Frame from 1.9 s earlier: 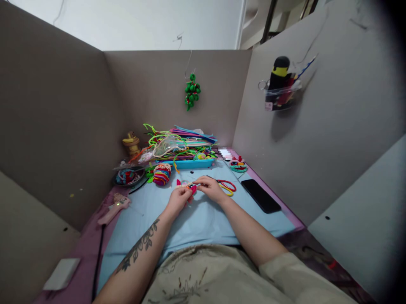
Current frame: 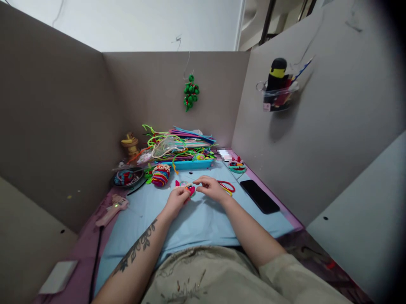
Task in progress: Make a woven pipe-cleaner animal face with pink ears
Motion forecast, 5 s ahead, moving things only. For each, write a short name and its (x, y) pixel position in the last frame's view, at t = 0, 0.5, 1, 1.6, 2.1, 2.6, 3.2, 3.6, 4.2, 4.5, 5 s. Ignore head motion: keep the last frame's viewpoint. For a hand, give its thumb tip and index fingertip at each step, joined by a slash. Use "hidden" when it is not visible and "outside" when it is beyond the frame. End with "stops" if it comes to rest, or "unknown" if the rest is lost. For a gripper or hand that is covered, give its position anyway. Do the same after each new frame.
pink pipe-cleaner ear: (192, 190) (192, 192) (192, 191) (190, 193) (190, 187) (198, 200) (197, 200) (195, 199) (194, 192) (193, 185) (191, 188)
left hand: (189, 193)/(189, 199) (192, 193)/(190, 198) (190, 192)/(188, 196) (190, 193)/(189, 195) (189, 189)/(189, 194) (192, 192)/(193, 192) (185, 188)/(187, 186) (186, 189)/(188, 187) (185, 187)/(186, 185) (192, 191)/(191, 194) (191, 191)/(190, 194)
right hand: (196, 188)/(193, 183) (194, 190)/(192, 190) (195, 189)/(191, 186) (193, 190)/(190, 190) (195, 185)/(193, 183) (197, 185)/(196, 187) (199, 202)/(195, 200) (196, 195)/(194, 195) (195, 193)/(193, 191) (191, 190)/(192, 187) (194, 188)/(193, 188)

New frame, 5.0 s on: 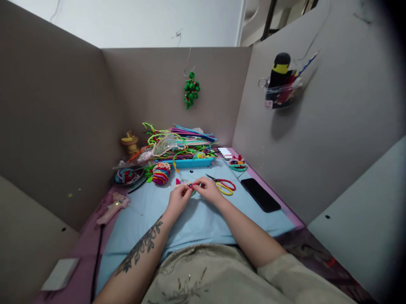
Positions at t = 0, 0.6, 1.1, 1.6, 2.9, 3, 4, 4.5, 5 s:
left hand: (192, 189)/(191, 193) (192, 190)/(190, 198) (193, 189)/(191, 195) (193, 189)/(188, 196) (191, 187)/(191, 193) (193, 188)/(192, 193) (189, 196)/(185, 182) (190, 198)/(188, 183) (188, 189)/(187, 185)
right hand: (194, 186)/(194, 186) (195, 185)/(196, 189) (196, 185)/(196, 189) (195, 184)/(196, 189) (197, 181)/(195, 181) (195, 183)/(195, 184) (194, 178)/(195, 179) stops

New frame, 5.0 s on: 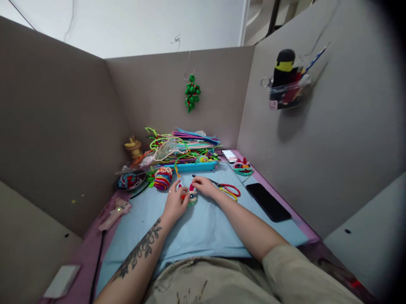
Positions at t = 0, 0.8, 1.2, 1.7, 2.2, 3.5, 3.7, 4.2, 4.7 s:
left hand: (189, 196)/(189, 191) (189, 192)/(190, 193) (189, 191)/(190, 193) (183, 192)/(185, 190) (172, 196)/(176, 189) (175, 192)/(177, 185) (177, 193)/(177, 186) (178, 196)/(178, 188) (176, 193)/(175, 186)
right hand: (193, 185)/(193, 187) (193, 186)/(192, 188) (192, 187)/(193, 190) (193, 186)/(190, 187) (192, 189)/(191, 190) (192, 196)/(186, 183) (191, 191)/(187, 183) (190, 193)/(187, 186) (194, 190)/(191, 181)

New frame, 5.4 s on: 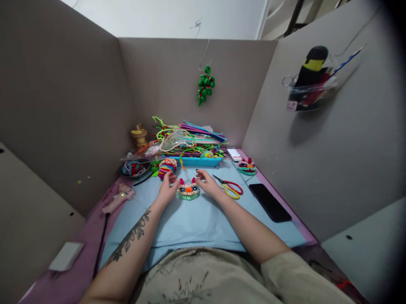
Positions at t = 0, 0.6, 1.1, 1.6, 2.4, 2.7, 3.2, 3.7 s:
left hand: (179, 180)/(173, 172) (170, 176)/(166, 171) (177, 183)/(176, 178) (175, 185)/(179, 174) (185, 177)/(185, 171) (180, 175)/(180, 172) (178, 177)/(179, 174) (175, 171)/(171, 169)
right hand: (194, 182)/(195, 172) (187, 193)/(195, 166) (188, 192)/(195, 166) (190, 191)/(194, 170) (209, 147)/(210, 144) (204, 144)/(204, 147) (201, 144)/(199, 141) (188, 149)/(183, 147)

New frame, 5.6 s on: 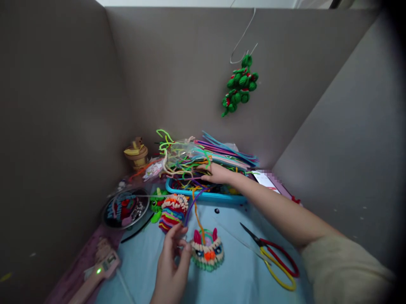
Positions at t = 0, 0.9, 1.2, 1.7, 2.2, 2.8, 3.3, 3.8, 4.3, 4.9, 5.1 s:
red pipe cleaner: hidden hidden hidden hidden hidden (121, 103) (180, 251) (188, 254) (194, 265) (193, 265) (187, 249)
left hand: (189, 243)/(181, 226) (192, 245)/(192, 235) (192, 245)/(194, 238) (192, 247)/(196, 242) (192, 248)/(198, 244) (189, 249)/(196, 245) (177, 253)/(183, 239) (204, 271)/(199, 267) (217, 289)/(212, 271) (220, 290)/(216, 278) (215, 281)/(212, 266)

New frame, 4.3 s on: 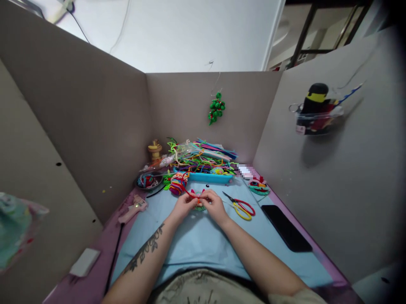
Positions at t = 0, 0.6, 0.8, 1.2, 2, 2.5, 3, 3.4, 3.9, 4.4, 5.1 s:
red pipe cleaner: (189, 193) (189, 192) (186, 186) (186, 181) (191, 181) (205, 182) (207, 174) (212, 180) (209, 185) (209, 185) (213, 185)
left hand: (200, 199)/(199, 198) (201, 199)/(200, 199) (200, 199)/(199, 197) (197, 197)/(196, 196) (197, 198)/(197, 201) (202, 205)/(202, 209) (198, 201)/(199, 203) (202, 203)/(200, 204) (202, 202)/(201, 201) (202, 203)/(201, 204) (202, 204)/(202, 204)

